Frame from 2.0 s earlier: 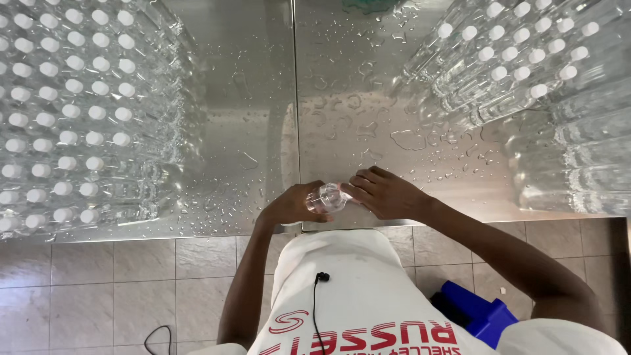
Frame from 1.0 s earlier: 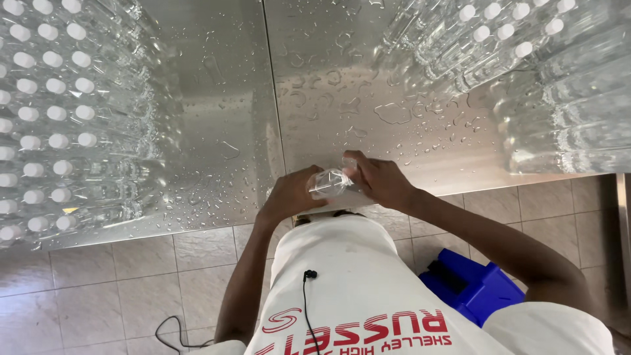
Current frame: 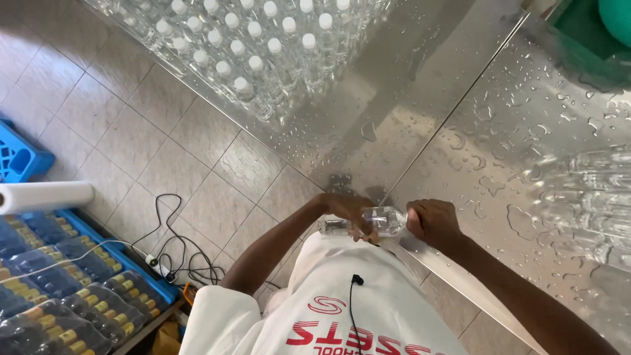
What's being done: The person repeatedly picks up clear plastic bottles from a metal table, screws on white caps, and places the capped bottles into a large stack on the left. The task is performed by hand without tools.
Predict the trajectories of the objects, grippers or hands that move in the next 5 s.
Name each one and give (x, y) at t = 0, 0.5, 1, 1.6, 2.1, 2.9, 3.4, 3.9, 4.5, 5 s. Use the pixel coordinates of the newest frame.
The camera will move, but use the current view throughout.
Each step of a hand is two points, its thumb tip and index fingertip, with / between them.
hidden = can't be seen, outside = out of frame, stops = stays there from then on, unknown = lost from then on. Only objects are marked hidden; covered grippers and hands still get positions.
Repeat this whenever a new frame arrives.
clear plastic bottle with white cap: (367, 224) (355, 223) (360, 171) (306, 97) (298, 86) hidden hidden hidden hidden hidden
clear plastic bottle with white cap: hidden hidden hidden hidden hidden outside outside (538, 273) (489, 239) (497, 247)
left hand: (371, 235)/(383, 221) (358, 232)/(371, 239) (362, 182)/(378, 162) (325, 100)/(294, 82) (311, 94)/(294, 94) (389, 181)/(375, 161) (428, 215)/(419, 192) (437, 213)/(426, 194) (389, 199)/(390, 185) (487, 207)/(482, 193)
right hand: (409, 217)/(416, 222) (396, 223)/(403, 219) (406, 173)/(392, 205) (415, 205)/(410, 224) (416, 216)/(410, 234) (548, 270)/(567, 264) (619, 248)/outside (522, 267)/(500, 251) (478, 229)/(460, 225) (472, 240)/(475, 234)

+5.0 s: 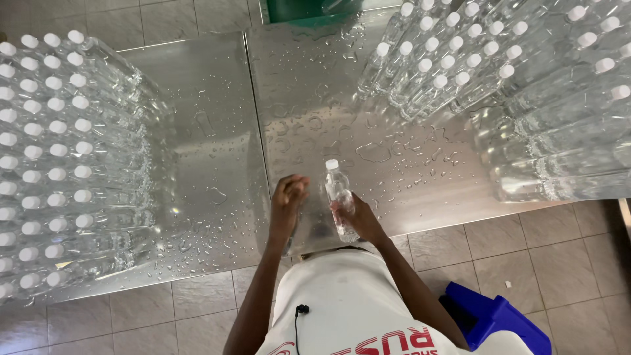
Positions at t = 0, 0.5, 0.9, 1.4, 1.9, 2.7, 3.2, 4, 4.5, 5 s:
clear plastic bottle with white cap: (341, 201) (359, 197) (371, 184) (392, 209) (386, 194) (397, 206) (384, 216) (379, 236) (300, 211) (175, 260)
left hand: (302, 186)/(300, 176) (352, 158)/(359, 143) (326, 146)/(321, 135) (364, 167)/(372, 164) (342, 155)/(353, 166) (361, 167)/(375, 174) (351, 175)/(364, 189) (416, 257)/(437, 265) (290, 262)/(235, 222) (201, 239)/(191, 254)
right hand: (335, 207)/(339, 198) (347, 220)/(350, 205) (371, 187)/(356, 187) (384, 223)/(368, 198) (380, 222)/(381, 178) (406, 199)/(380, 226) (407, 217)/(386, 221) (366, 229)/(360, 228) (293, 204)/(285, 226) (235, 231)/(235, 219)

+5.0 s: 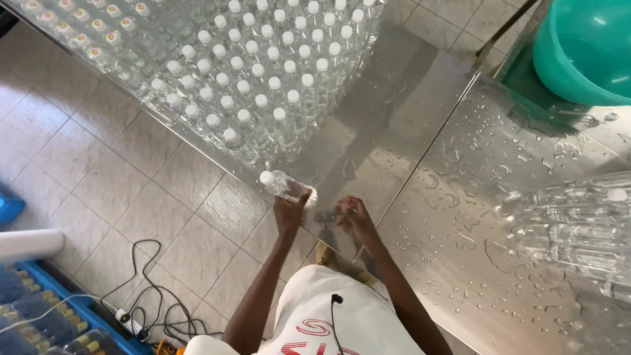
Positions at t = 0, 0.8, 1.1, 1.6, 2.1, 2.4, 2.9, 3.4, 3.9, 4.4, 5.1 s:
clear plastic bottle with white cap: (288, 188) (273, 145) stops
clear plastic bottle with white cap: outside outside outside outside outside outside (588, 321) (507, 284) (522, 289) (592, 303) (537, 339)
left hand: (319, 191)/(296, 193) (289, 155)/(261, 150) (285, 152)/(259, 147) (310, 190)/(287, 176) (387, 230)/(367, 209) (387, 238)/(371, 220) (412, 235)/(404, 214) (369, 227)/(366, 213) (376, 226)/(375, 212) (423, 230)/(424, 213) (549, 284)/(583, 298)
right hand: (345, 208)/(347, 198) (409, 250)/(407, 245) (420, 253)/(419, 248) (541, 304)/(547, 297) (623, 282)/outside outside (547, 312)/(531, 298) (478, 283)/(467, 276) (484, 287)/(480, 275) (510, 290)/(542, 267) (448, 312)/(458, 281)

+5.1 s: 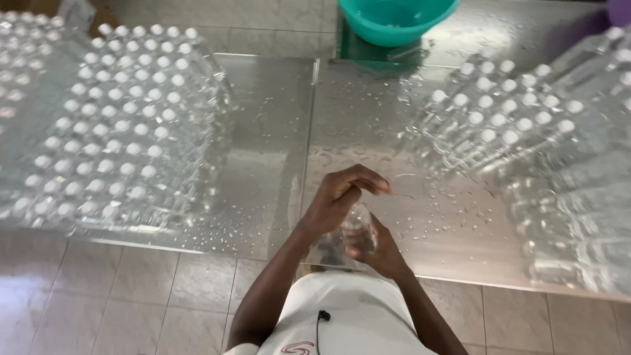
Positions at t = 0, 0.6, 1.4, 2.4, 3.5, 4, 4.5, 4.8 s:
clear plastic bottle with white cap: (358, 227) (334, 251) (325, 247) (349, 267) (171, 226) (168, 219) hidden hidden
left hand: (363, 183)/(384, 179) (323, 190)/(328, 189) (281, 213)/(292, 223) (377, 307)/(390, 322) (189, 218)/(149, 229) (185, 211)/(145, 227) (197, 216)/(159, 247) (262, 225)/(230, 224)
right hand: (348, 251)/(352, 222) (354, 256)/(329, 260) (357, 237)/(344, 248) (332, 266)/(340, 260) (330, 224)/(334, 216) (336, 230)/(333, 220) (425, 204)/(413, 186) (468, 183)/(495, 173)

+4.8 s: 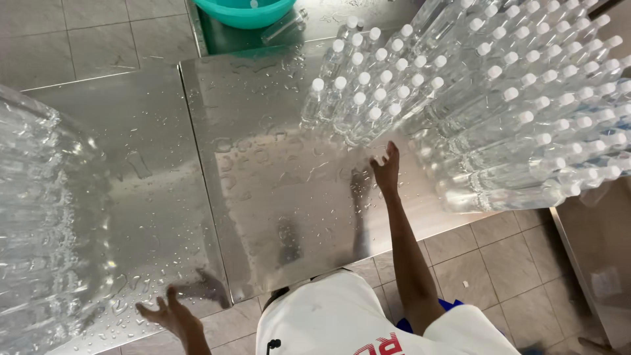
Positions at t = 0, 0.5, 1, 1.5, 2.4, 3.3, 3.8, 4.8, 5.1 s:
clear plastic bottle with white cap: (381, 125) (383, 136) (370, 173) (314, 212) (289, 231) (334, 206) (338, 247) (306, 264) (323, 296)
left hand: (175, 289)/(134, 306) (255, 243)/(228, 237) (248, 256)/(227, 248) (228, 264)/(215, 254) (201, 286)/(194, 272) (274, 253)/(270, 222) (331, 222)/(356, 211) (263, 231)/(273, 235) (267, 263)/(278, 281)
right hand: (369, 160)/(389, 142) (366, 143)/(386, 133) (365, 182)/(358, 177) (309, 216)/(310, 214) (286, 232)/(289, 229) (314, 229)/(338, 189) (319, 263)/(316, 226) (309, 284)/(303, 245) (320, 295)/(308, 290)

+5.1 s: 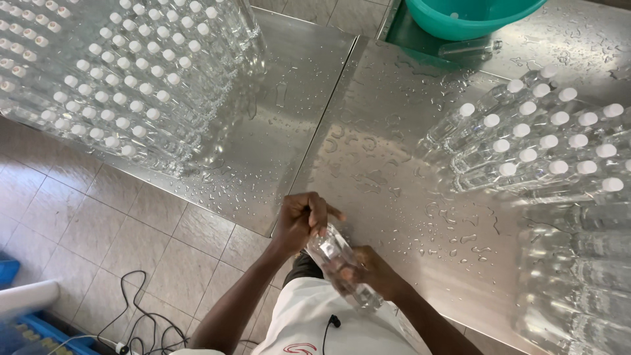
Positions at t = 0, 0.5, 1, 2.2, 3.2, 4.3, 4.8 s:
clear plastic bottle with white cap: (342, 266) (256, 287) (281, 106) (259, 10) stops
clear plastic bottle with white cap: (481, 177) hidden hidden hidden (482, 174) (395, 203) (365, 179)
left hand: (319, 210)/(319, 226) (196, 252)/(186, 259) (206, 186)/(215, 179) (209, 187)/(220, 183) (309, 219)/(319, 221) (308, 210)/(322, 211) (346, 150)/(355, 136)
right hand: (338, 272)/(331, 262) (294, 261)/(290, 259) (269, 116)/(289, 110) (260, 49)/(291, 35) (461, 173)/(481, 182) (384, 210)/(385, 208) (343, 200)/(368, 186)

